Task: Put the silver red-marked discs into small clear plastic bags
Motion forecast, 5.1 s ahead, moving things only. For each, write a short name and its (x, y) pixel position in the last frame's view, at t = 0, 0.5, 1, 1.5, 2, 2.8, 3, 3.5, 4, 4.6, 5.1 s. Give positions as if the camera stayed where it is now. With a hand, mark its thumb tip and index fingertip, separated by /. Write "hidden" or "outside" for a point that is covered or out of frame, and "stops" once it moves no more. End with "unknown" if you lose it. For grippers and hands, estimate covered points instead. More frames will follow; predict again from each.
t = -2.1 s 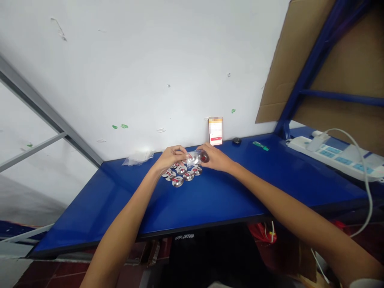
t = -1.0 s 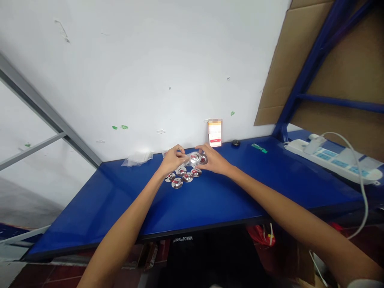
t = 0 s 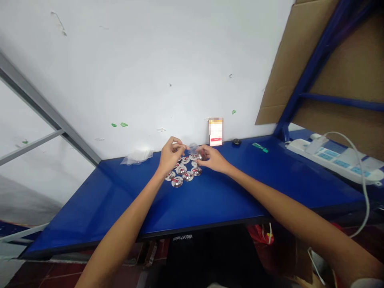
small clear plastic bag with discs: (196, 153) (193, 150) (196, 155) (198, 155) (198, 161) (194, 158) (195, 157) stops
left hand: (186, 147)/(181, 146) (194, 152)/(191, 145) (195, 152)/(191, 143) (195, 153)/(196, 155) (195, 152)/(194, 156) (192, 151)/(190, 146) (191, 151)/(192, 148) (193, 151)/(194, 150) (196, 157)/(197, 154) (193, 151)/(194, 150) (194, 152)/(193, 152)
right hand: (196, 161)/(196, 153) (195, 155)/(195, 151) (198, 151)/(197, 149) (199, 151)/(200, 140) (198, 153)/(197, 153) (197, 153)/(196, 158) (197, 152)/(195, 155) (196, 155)/(193, 155) (198, 151)/(194, 154) (200, 148)/(193, 154) (201, 147)/(194, 153)

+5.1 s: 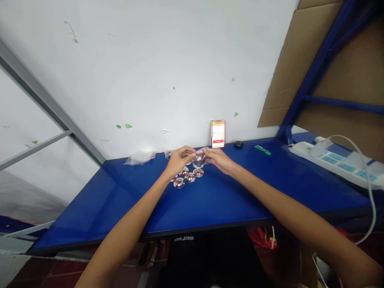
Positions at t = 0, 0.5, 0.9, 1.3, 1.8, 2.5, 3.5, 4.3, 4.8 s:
small clear plastic bag with discs: (200, 158) (195, 156) (195, 156) (199, 160) (169, 150) (181, 150) stops
small clear plastic bag: hidden hidden hidden hidden hidden hidden hidden (146, 147) (196, 160)
left hand: (197, 154)/(196, 153) (193, 150)/(191, 152) (193, 152)/(192, 153) (197, 155)/(197, 155) (167, 144)/(168, 146) (173, 149)/(173, 151) (154, 155)/(148, 153) (153, 142)/(150, 136) (198, 155)/(194, 151)
right hand: (203, 149)/(196, 154) (201, 152)/(198, 145) (200, 155)/(197, 155) (203, 154)/(199, 156) (206, 151)/(201, 148) (207, 153)/(201, 150) (205, 157)/(198, 159) (203, 155)/(196, 156) (197, 167)/(191, 151)

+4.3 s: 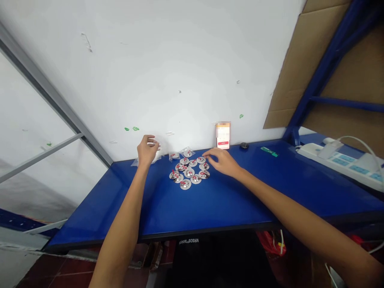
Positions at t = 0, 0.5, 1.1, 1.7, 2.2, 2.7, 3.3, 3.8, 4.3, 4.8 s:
small clear plastic bag: (153, 149) (202, 161) (206, 161) (205, 159) (203, 158) (203, 163) stops
left hand: (159, 144)/(156, 138) (204, 157)/(200, 152) (203, 160)/(202, 155) (202, 158)/(202, 158) (202, 158)/(199, 162) (204, 163)/(203, 163) (206, 165)/(205, 166) (205, 166)/(205, 165) (205, 165)/(201, 165) (203, 163)/(200, 163)
right hand: (209, 157)/(202, 157) (203, 168)/(197, 153) (204, 161)/(205, 164) (203, 167)/(200, 148) (208, 166)/(201, 148) (205, 172)/(196, 152) (204, 172)/(195, 151) (204, 171)/(198, 150) (200, 176)/(195, 152) (205, 170)/(200, 159)

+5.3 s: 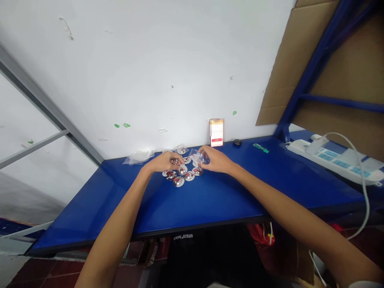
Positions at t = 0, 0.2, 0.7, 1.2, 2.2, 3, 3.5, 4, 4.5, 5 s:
small clear plastic bag: (197, 157) (197, 157) (197, 158) (197, 159) (202, 162) (205, 169) (197, 160) (198, 157) stops
silver red-marked disc: (182, 170) (182, 168) (184, 154) (188, 157) (204, 167) (209, 174) (199, 162) (201, 160) stops
left hand: (182, 168)/(185, 166) (184, 172)/(186, 170) (186, 151)/(183, 151) (191, 152)/(186, 154) (195, 157)/(197, 156) (201, 173)/(207, 171) (194, 155)/(197, 158) (195, 154)/(198, 159) (195, 157)/(196, 162) (178, 153)/(179, 155)
right hand: (202, 164)/(199, 154) (202, 165)/(199, 154) (201, 164)/(199, 154) (199, 167)/(196, 155) (201, 156)/(192, 168) (199, 157)/(194, 179) (200, 147)/(196, 161) (199, 168)/(198, 158) (196, 170)/(197, 159) (199, 166)/(199, 159)

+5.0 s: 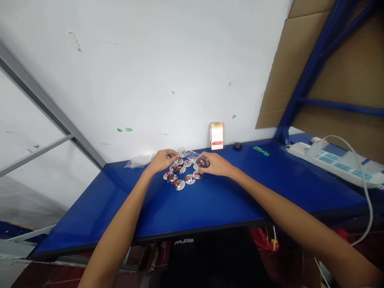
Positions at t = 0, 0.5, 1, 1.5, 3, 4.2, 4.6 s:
silver red-marked disc: (175, 167) (174, 167) (176, 159) (177, 154) (190, 164) (198, 159) hidden
left hand: (179, 156)/(180, 158) (174, 168)/(173, 167) (175, 157)/(172, 158) (177, 152)/(175, 153) (191, 159)/(182, 159) (185, 150)/(181, 150) (195, 157)/(193, 156)
right hand: (200, 169)/(200, 162) (200, 169)/(198, 162) (200, 170)/(197, 161) (200, 169)/(196, 159) (198, 171)/(192, 162) (197, 166)/(196, 155) (193, 163)/(194, 160)

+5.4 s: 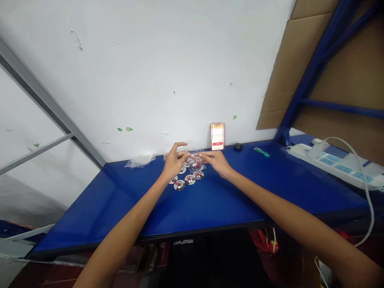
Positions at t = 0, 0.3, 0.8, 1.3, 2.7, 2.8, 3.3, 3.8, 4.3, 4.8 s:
left hand: (192, 153)/(187, 146) (193, 155)/(189, 147) (188, 152)/(190, 155) (188, 152)/(190, 156) (198, 163)/(201, 158) (195, 161)/(199, 160) (192, 159)/(192, 165) (193, 159)/(194, 160) stops
right hand: (198, 155)/(195, 155) (199, 154)/(196, 153) (197, 162)/(197, 159) (200, 155)/(199, 145) (201, 153)/(200, 151) (199, 153)/(199, 152) (198, 159)/(198, 160) (199, 159)/(197, 159) stops

